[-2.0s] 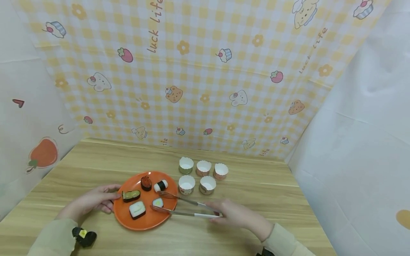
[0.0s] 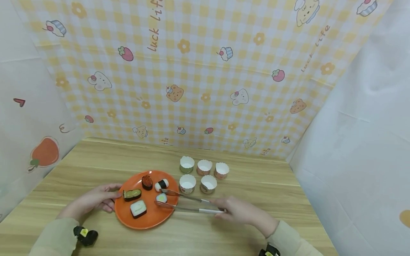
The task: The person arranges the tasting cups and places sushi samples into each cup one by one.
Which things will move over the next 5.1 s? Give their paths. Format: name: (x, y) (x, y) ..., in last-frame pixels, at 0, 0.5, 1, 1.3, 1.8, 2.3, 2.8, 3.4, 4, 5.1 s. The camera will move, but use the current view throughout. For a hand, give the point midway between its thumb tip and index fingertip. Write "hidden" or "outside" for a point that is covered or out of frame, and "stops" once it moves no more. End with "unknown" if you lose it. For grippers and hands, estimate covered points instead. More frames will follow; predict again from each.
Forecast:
metal tongs: (192, 204) (195, 199) (197, 191) (201, 185) (208, 177) (213, 172) (212, 172) (211, 171) (210, 171) (206, 174)
small triangular sushi roll with green center: (161, 198) (164, 192) (168, 184) (172, 177) (181, 168) (186, 162) (187, 162) (187, 161) (185, 165) (185, 165)
right hand: (208, 210) (211, 207) (214, 201) (218, 196) (223, 188) (225, 184) (224, 182) (222, 182) (222, 182) (219, 185)

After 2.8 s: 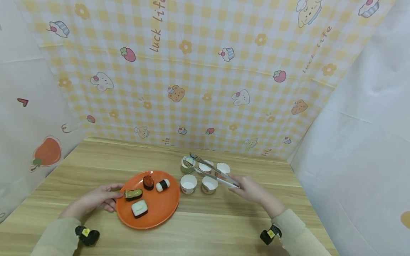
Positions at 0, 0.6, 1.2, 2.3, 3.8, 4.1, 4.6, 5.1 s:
metal tongs: (213, 172) (212, 171) (211, 171) (207, 174) (203, 183) (201, 184) (198, 187) (194, 188)
right hand: (225, 183) (223, 182) (223, 182) (220, 186) (218, 192) (216, 193) (212, 195) (209, 195)

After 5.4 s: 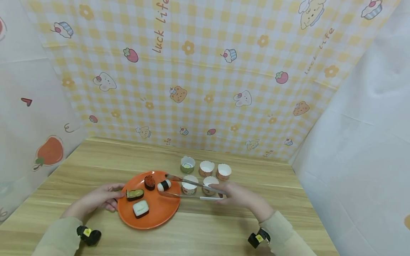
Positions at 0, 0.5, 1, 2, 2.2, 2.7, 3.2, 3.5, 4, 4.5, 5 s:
white nigiri sushi with black seaweed band: (164, 186) (164, 186) (164, 186) (165, 185) (164, 185) (165, 184) (165, 183) (164, 183) (164, 181) (167, 180) (169, 178)

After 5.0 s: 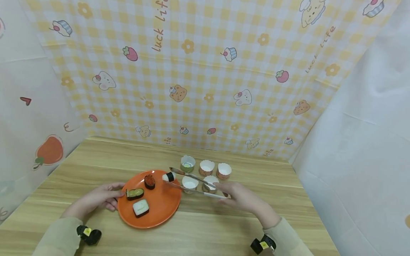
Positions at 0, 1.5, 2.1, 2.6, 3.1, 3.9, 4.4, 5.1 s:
metal tongs: (197, 186) (211, 180) (218, 178) (223, 176) (227, 176) (230, 176) stops
white nigiri sushi with black seaweed band: (169, 177) (183, 167) (190, 164) (196, 162) (203, 161) (206, 162) stops
right hand: (213, 195) (226, 192) (231, 191) (236, 190) (240, 188) (243, 189) stops

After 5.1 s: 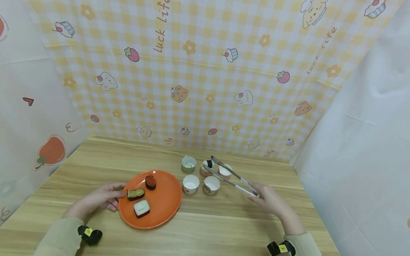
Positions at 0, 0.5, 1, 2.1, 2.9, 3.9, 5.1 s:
metal tongs: (233, 178) (232, 178) (233, 178) (230, 178) (221, 180) (210, 186) (197, 193)
right hand: (245, 190) (245, 190) (246, 189) (243, 190) (238, 193) (224, 198) (212, 204)

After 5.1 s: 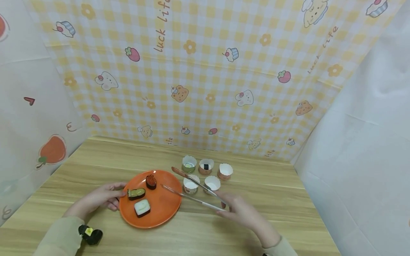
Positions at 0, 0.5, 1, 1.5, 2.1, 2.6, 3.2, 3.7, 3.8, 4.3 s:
metal tongs: (197, 193) (194, 195) (191, 196) (186, 196) (183, 196) (180, 196) (177, 195) (175, 194) stops
right hand: (213, 204) (209, 206) (206, 207) (201, 208) (197, 209) (193, 209) (190, 207) (187, 206) stops

